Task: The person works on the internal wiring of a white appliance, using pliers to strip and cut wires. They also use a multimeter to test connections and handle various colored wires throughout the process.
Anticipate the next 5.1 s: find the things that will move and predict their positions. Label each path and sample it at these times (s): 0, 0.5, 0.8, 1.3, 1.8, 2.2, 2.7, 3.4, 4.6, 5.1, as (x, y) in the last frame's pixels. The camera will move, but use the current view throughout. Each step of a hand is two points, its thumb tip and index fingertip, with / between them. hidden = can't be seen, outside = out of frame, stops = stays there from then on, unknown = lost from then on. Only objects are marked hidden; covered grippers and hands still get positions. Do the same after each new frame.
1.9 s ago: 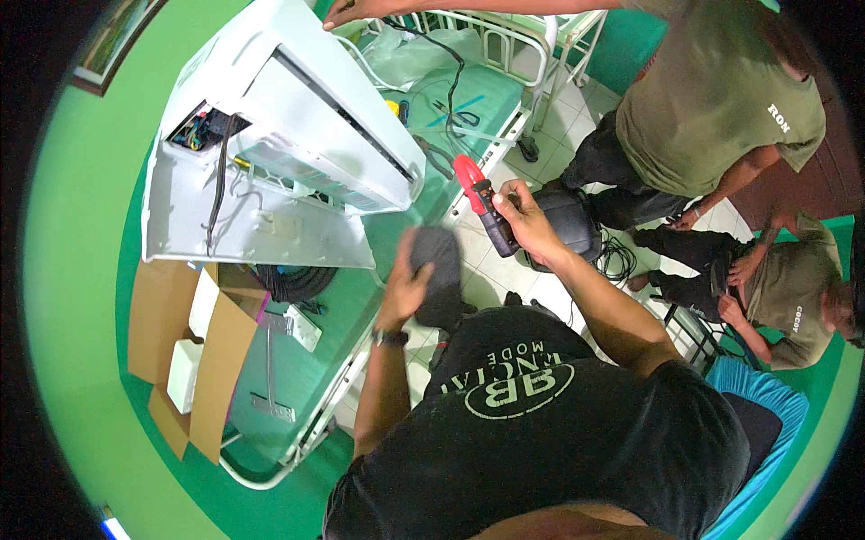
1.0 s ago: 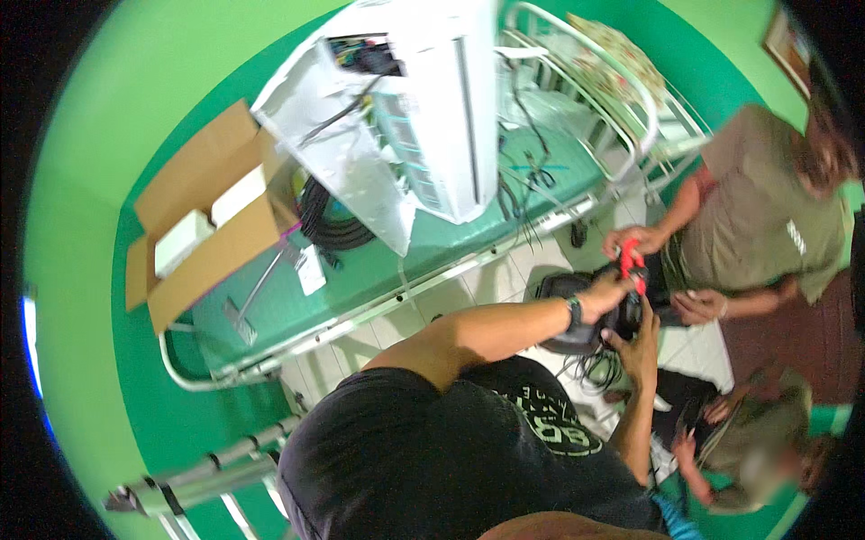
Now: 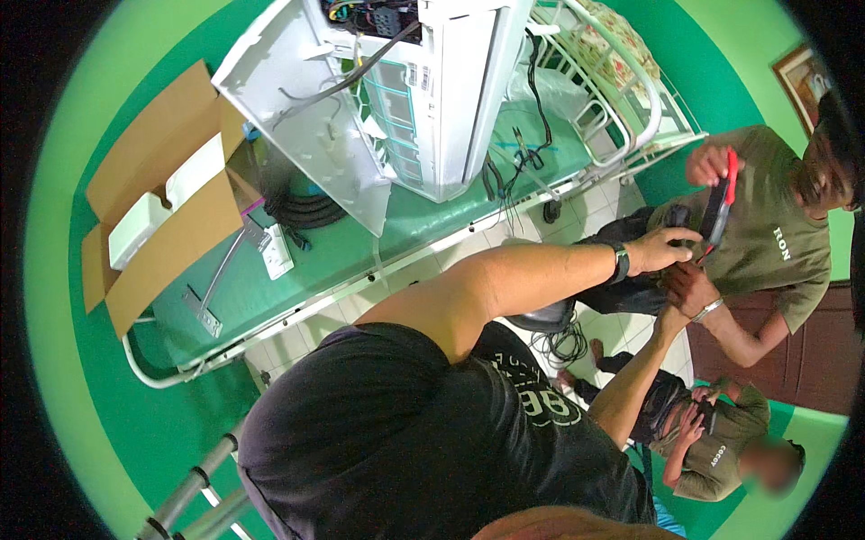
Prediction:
black zip pouch: (683, 232) (718, 314) stops
blue and grey handled pliers: (491, 175) (491, 175) (494, 180) (488, 182) (512, 239) (493, 243) (491, 237) (485, 243) (487, 220) (488, 218)
black multi-wire cable: (345, 82) (345, 82) (360, 82) (389, 63) (407, 115) stops
left hand: (690, 259)/(700, 241) (343, 144)/(369, 122) (282, 135)/(312, 100) (330, 130)/(345, 132) (434, 187)/(448, 178) (436, 190)/(459, 183) (438, 193)/(455, 185) (429, 196)/(451, 191) (426, 190)/(445, 185) (425, 192)/(442, 187)
right hand: (661, 292)/(662, 278) (530, 290)/(536, 281) (487, 203)/(495, 185) (483, 196)/(486, 190) (510, 279)/(522, 262) (525, 316)/(532, 284) (541, 299)/(541, 273) (520, 300)/(525, 281) (542, 271)/(535, 243) (546, 270)/(537, 247)

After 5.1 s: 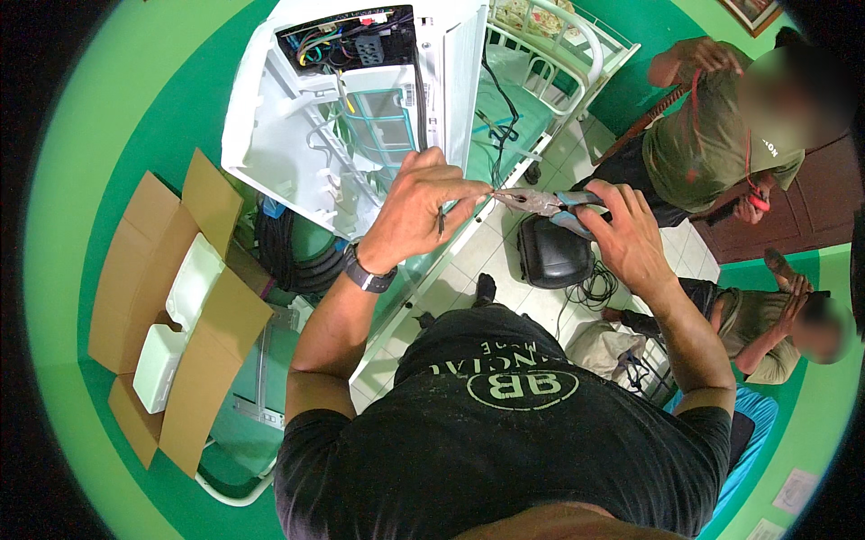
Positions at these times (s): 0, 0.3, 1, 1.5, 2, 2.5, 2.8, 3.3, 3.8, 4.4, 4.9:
blue and grey handled pliers: (550, 204) (556, 220) (558, 201) (554, 201) (550, 217) (570, 187) (536, 145) (543, 140) (570, 197) (555, 196) (564, 220)
left hand: (472, 203)/(487, 192) (475, 204)/(492, 194) (473, 202)/(490, 190) (474, 203)/(489, 192) (474, 205)/(489, 193) (474, 188)/(485, 169) (484, 182)/(491, 166) (500, 194)/(508, 185) (488, 197)/(501, 187) (478, 204)/(491, 193) (481, 214)/(497, 204)
right hand: (598, 226)/(584, 211) (596, 268)/(584, 256) (605, 221)/(587, 200) (602, 220)/(587, 206) (583, 251)/(572, 233) (567, 242)/(568, 216) (507, 194)/(516, 185) (521, 182)/(520, 184) (611, 219)/(603, 202) (605, 210)/(593, 195) (602, 258)/(589, 252)

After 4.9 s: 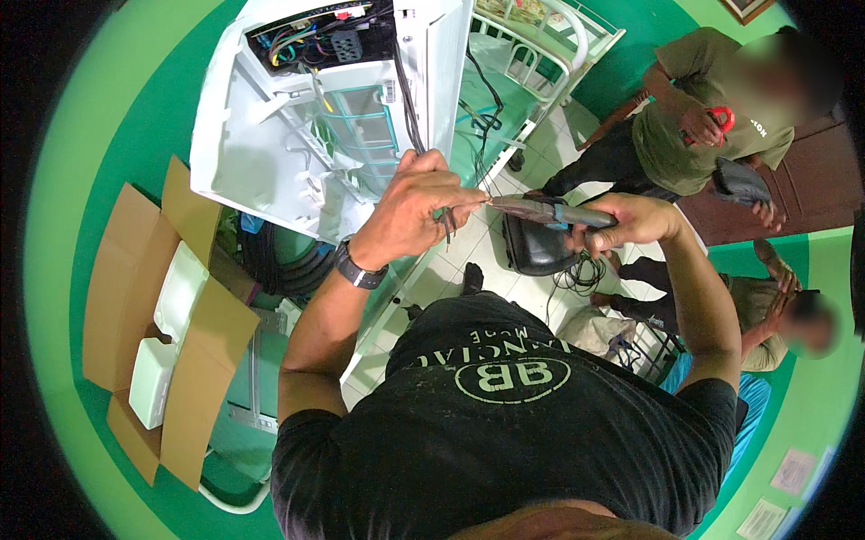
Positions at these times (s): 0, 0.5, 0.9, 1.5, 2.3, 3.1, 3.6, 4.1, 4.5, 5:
blue and grey handled pliers: (551, 215) (541, 191) (539, 190) (556, 215) (547, 189) (545, 190) (557, 217) (551, 193) (547, 190) (545, 189)
right hand: (592, 252)/(577, 246) (592, 205)/(573, 182) (592, 203)/(576, 185) (605, 252)/(585, 254) (599, 202)/(581, 183) (597, 203)/(582, 189) (610, 240)/(590, 252) (599, 209)/(580, 188) stops

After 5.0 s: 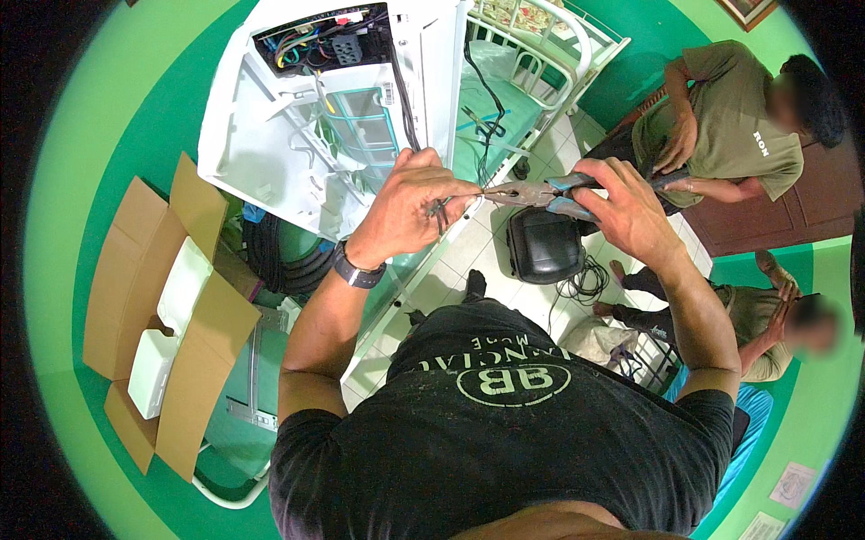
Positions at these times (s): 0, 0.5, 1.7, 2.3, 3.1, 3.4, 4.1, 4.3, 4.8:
blue and grey handled pliers: (545, 194) (565, 213) (555, 199) (550, 198) (537, 202) (534, 213) (536, 200) (534, 200) (545, 219)
right hand: (596, 211)/(581, 195) (606, 248)/(582, 243) (606, 222)/(594, 201) (603, 218)/(589, 203) (574, 234)/(566, 209) (564, 249)/(559, 231) (584, 222)/(567, 197) (586, 220)/(569, 201) (585, 256)/(570, 254)

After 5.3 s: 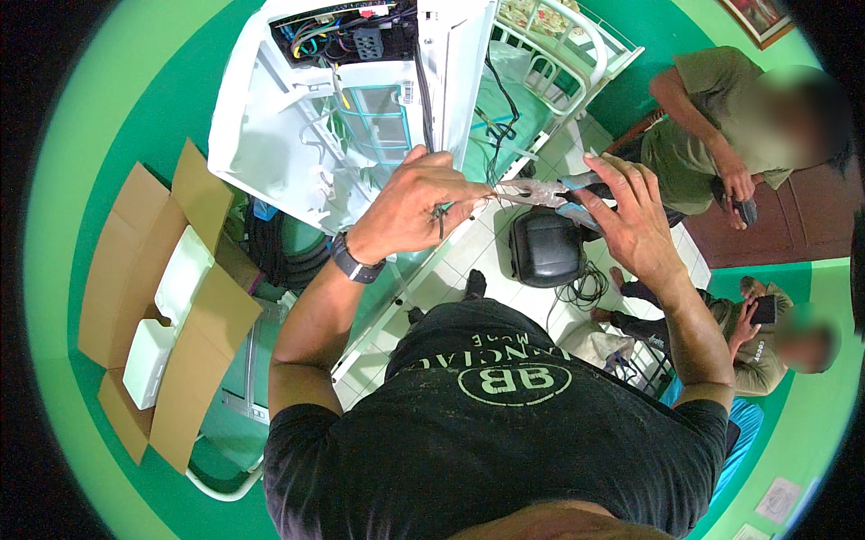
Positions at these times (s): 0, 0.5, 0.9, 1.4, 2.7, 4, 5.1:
blue and grey handled pliers: (556, 194) (554, 197) (554, 201) (557, 231) (550, 214) (533, 161) (556, 198)
left hand: (475, 206)/(487, 195) (475, 205)/(487, 194) (472, 207)/(485, 198) (467, 210)/(492, 198) (472, 204)/(488, 192) (485, 190)/(492, 170) (476, 184)/(487, 174)
right hand: (600, 216)/(586, 191) (602, 215)/(584, 195) (603, 220)/(587, 204) (601, 264)/(578, 268) (584, 240)/(573, 220) (516, 205)/(529, 195) (582, 232)/(582, 204)

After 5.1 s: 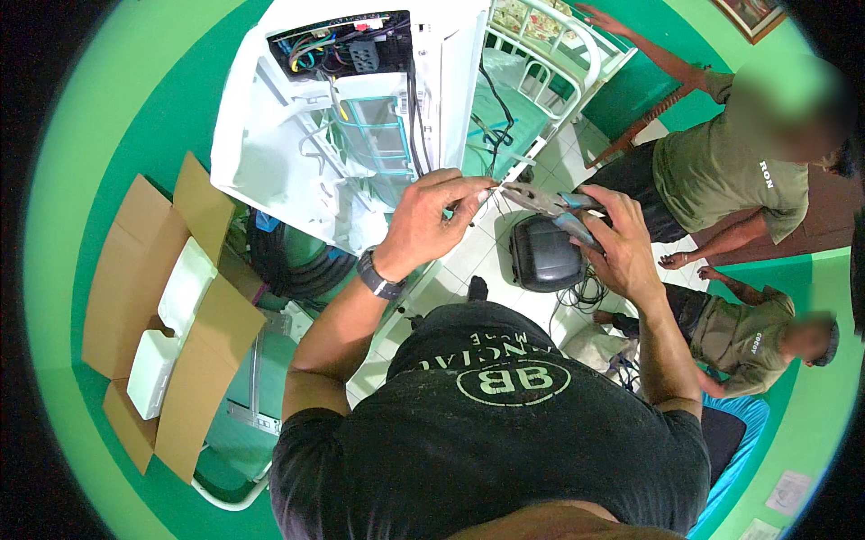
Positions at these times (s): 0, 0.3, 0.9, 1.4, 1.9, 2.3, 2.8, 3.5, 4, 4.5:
blue and grey handled pliers: (557, 208) (555, 203) (553, 210) (563, 246) (558, 220) (553, 215) (550, 241) (554, 222) stops
black multi-wire cable: (420, 162) (421, 164) (426, 170) (434, 174) (430, 175) (427, 170) (432, 170) (428, 179) stops
left hand: (477, 196)/(488, 186) (481, 199)/(489, 189) (485, 208)/(490, 198) (479, 227)/(496, 219) (482, 222)/(493, 214) (479, 219)/(490, 208) (474, 225)/(495, 219) (474, 225)/(491, 216) stops
right hand: (583, 241)/(582, 213) (602, 234)/(584, 205) (599, 240)/(584, 216) (602, 280)/(579, 278) (604, 240)/(588, 218) (599, 235)/(588, 221) (584, 284)/(569, 270) (601, 236)/(583, 216) stops

